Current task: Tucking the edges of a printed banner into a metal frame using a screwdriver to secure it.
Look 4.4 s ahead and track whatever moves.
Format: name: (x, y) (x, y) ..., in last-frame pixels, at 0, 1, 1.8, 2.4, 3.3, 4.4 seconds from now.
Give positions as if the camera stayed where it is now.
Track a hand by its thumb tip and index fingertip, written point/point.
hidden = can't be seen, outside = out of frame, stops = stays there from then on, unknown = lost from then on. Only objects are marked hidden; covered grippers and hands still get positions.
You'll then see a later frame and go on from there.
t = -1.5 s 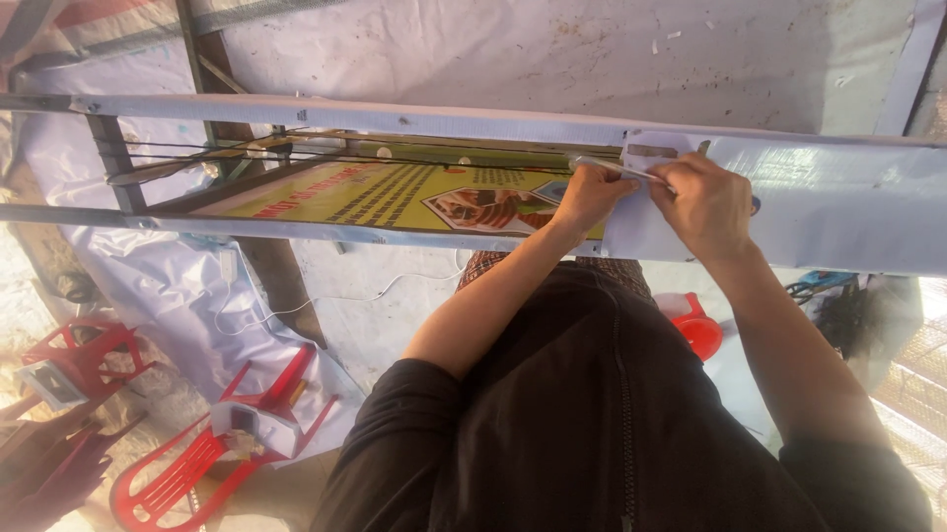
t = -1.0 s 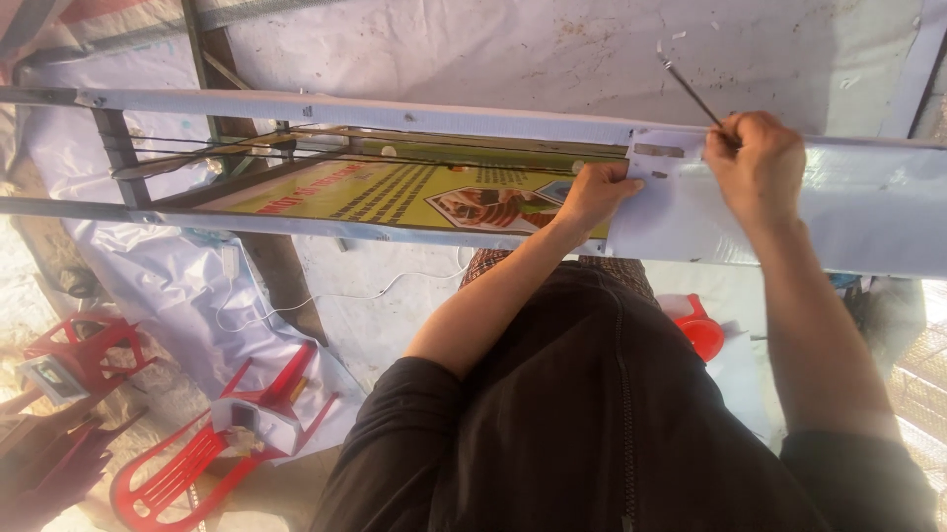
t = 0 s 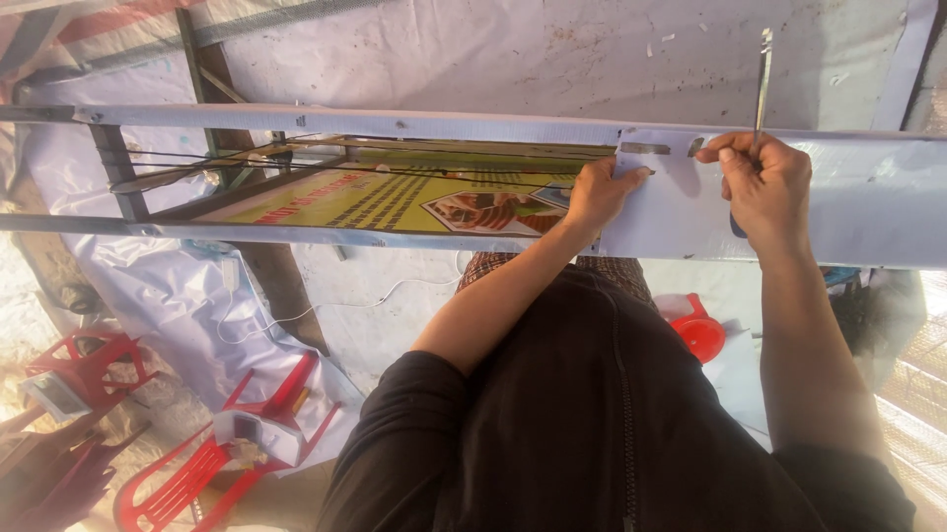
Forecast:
screwdriver with blue and orange handle: (756, 136) (703, 207) (616, 212) (434, 202) (444, 89) (485, 188)
left hand: (644, 170)/(642, 176) (657, 251)/(660, 251) (586, 256)/(572, 249) (371, 267)/(370, 263) (255, 227)/(254, 217) (411, 129)/(403, 108)
right hand: (728, 153)/(711, 155) (666, 248)/(676, 236) (578, 245)/(588, 237) (404, 235)/(409, 223) (433, 127)/(443, 117) (494, 206)/(472, 167)

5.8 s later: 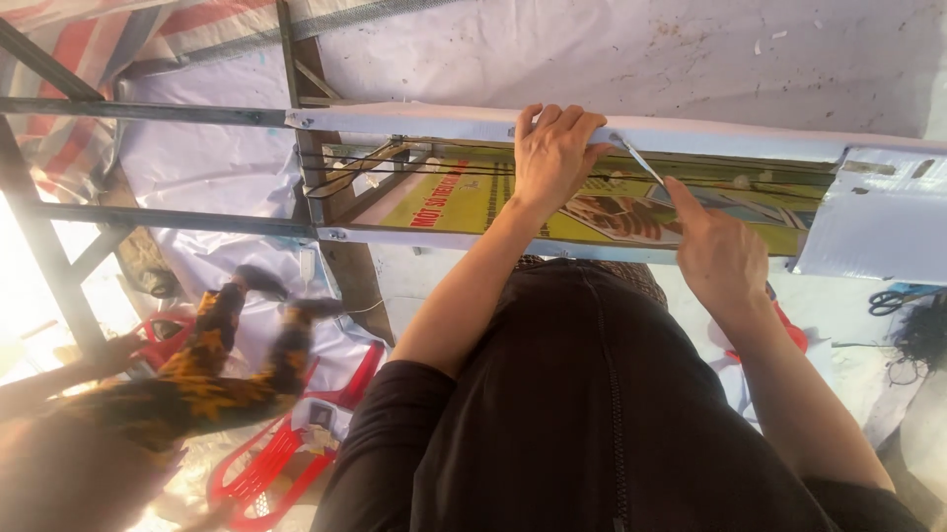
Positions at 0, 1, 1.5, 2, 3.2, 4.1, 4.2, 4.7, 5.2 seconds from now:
screwdriver with blue and orange handle: (690, 210) (698, 208) (694, 212) (689, 224) (645, 235) (628, 241) (632, 245) (628, 242) (598, 246)
right hand: (706, 236)/(672, 183) (718, 230)/(677, 178) (699, 218)/(673, 186) (697, 229)/(670, 191) (644, 237)/(634, 192) (627, 233)/(629, 192) (634, 236)/(632, 196) (627, 229)/(622, 192) (600, 224)/(610, 186)

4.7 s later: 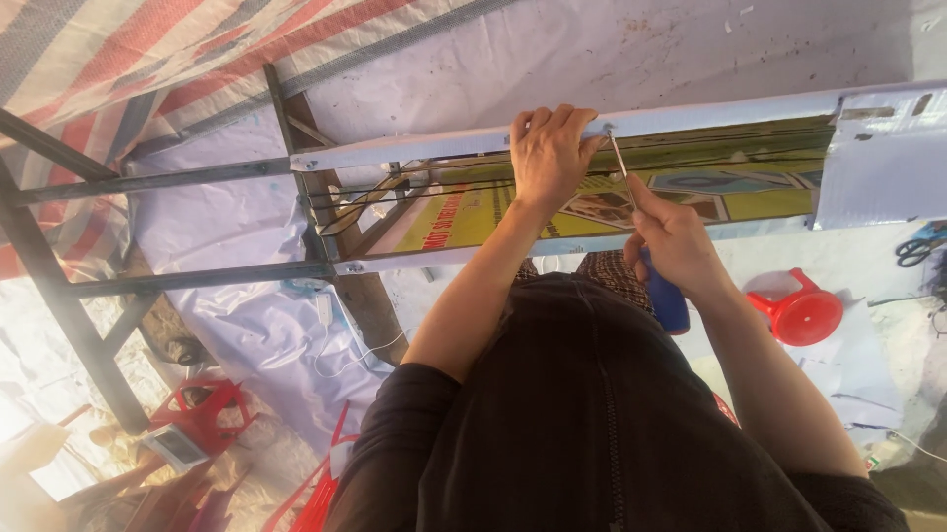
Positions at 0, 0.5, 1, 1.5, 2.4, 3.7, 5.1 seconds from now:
screwdriver with blue and orange handle: (644, 226) (614, 236) (680, 201) (722, 188) (724, 163) (718, 166) (746, 148)
left hand: (599, 140)/(591, 119) (599, 141)/(591, 120) (599, 141)/(590, 118) (615, 143)/(588, 123) (621, 137)/(589, 131) (623, 138)/(588, 129) (610, 124)/(606, 122)
right hand: (640, 214)/(628, 179) (612, 214)/(616, 176) (675, 196)/(673, 161) (721, 188)/(673, 161) (732, 168)/(675, 143) (725, 187)/(670, 147) (745, 152)/(721, 122)

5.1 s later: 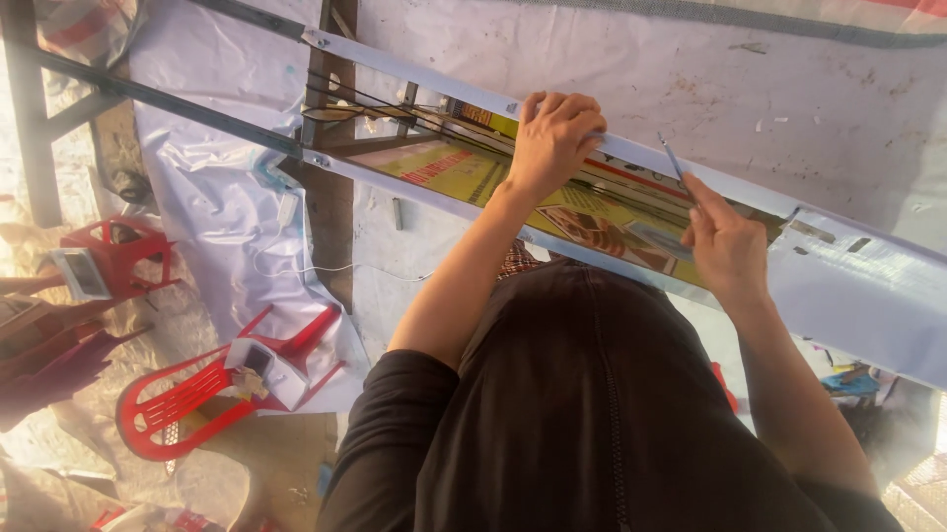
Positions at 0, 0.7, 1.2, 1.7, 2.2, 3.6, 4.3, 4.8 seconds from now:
left hand: (600, 134)/(598, 130) (586, 141)/(576, 148) (595, 107)/(594, 119) (584, 126)/(585, 141) (578, 133)/(597, 136) (585, 142)/(593, 136) (596, 135)/(586, 149) (586, 136)/(590, 150)

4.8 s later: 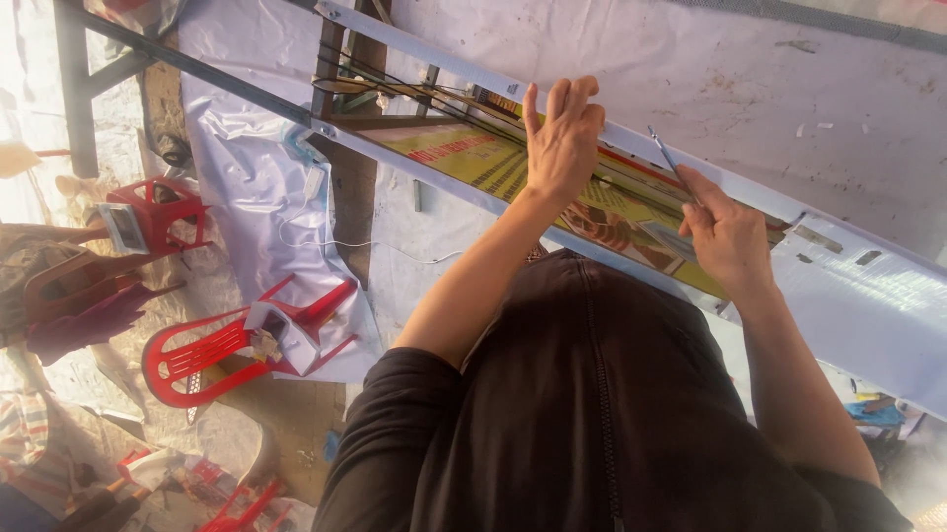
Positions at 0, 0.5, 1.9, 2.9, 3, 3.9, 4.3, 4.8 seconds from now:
screwdriver with blue and orange handle: (695, 199) (737, 125) (622, 87) (621, 82) (666, 77) (736, 177) (746, 179) (645, 146)
left hand: (585, 121)/(589, 136) (583, 130)/(587, 144) (583, 120)/(584, 130) (584, 120)/(574, 137) (581, 120)/(571, 139) (602, 130)/(590, 132) (515, 89)/(520, 91) (491, 131)/(498, 128)
right hand: (694, 208)/(684, 169) (692, 117)/(677, 113) (597, 64)/(591, 93) (597, 65)/(594, 92) (628, 54)/(622, 82) (680, 145)/(682, 127) (702, 139)/(684, 133) (619, 108)/(618, 94)

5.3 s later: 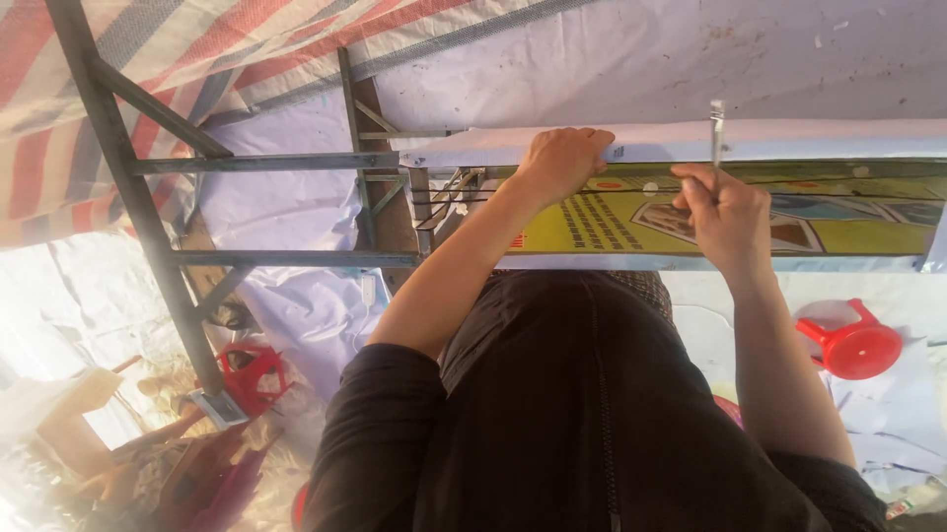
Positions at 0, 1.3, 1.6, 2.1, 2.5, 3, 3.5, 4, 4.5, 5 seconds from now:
screwdriver with blue and orange handle: (715, 186) (717, 241) (695, 238) (555, 206) (472, 189) (411, 188) (402, 187) (400, 188) (392, 185) (363, 187)
left hand: (601, 163)/(595, 154) (399, 177)/(394, 161) (414, 152)/(382, 126) (406, 179)/(415, 153) (395, 189)/(399, 162) (418, 188)/(411, 157) stops
right hand: (691, 181)/(675, 169) (681, 237)/(662, 239) (661, 245)/(649, 229) (588, 246)/(570, 202) (497, 197)/(508, 172) (419, 185)/(432, 177) (407, 184)/(418, 171) (405, 184)/(415, 171) (392, 178)/(409, 164) (375, 209)/(350, 170)

